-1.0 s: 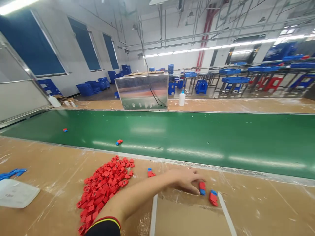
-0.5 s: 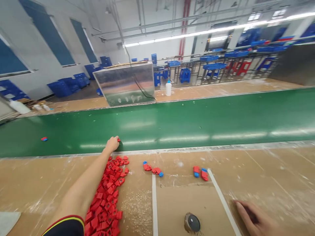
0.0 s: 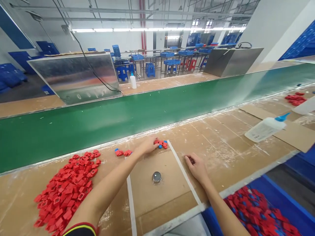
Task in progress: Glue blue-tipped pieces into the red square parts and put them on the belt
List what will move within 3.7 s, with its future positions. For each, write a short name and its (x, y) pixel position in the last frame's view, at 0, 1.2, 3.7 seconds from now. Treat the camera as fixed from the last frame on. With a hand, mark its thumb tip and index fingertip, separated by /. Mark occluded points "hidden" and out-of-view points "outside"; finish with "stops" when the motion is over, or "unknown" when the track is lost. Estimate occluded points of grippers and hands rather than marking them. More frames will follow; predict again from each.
left hand: (159, 144)/(158, 140) (159, 171)/(159, 178) unknown

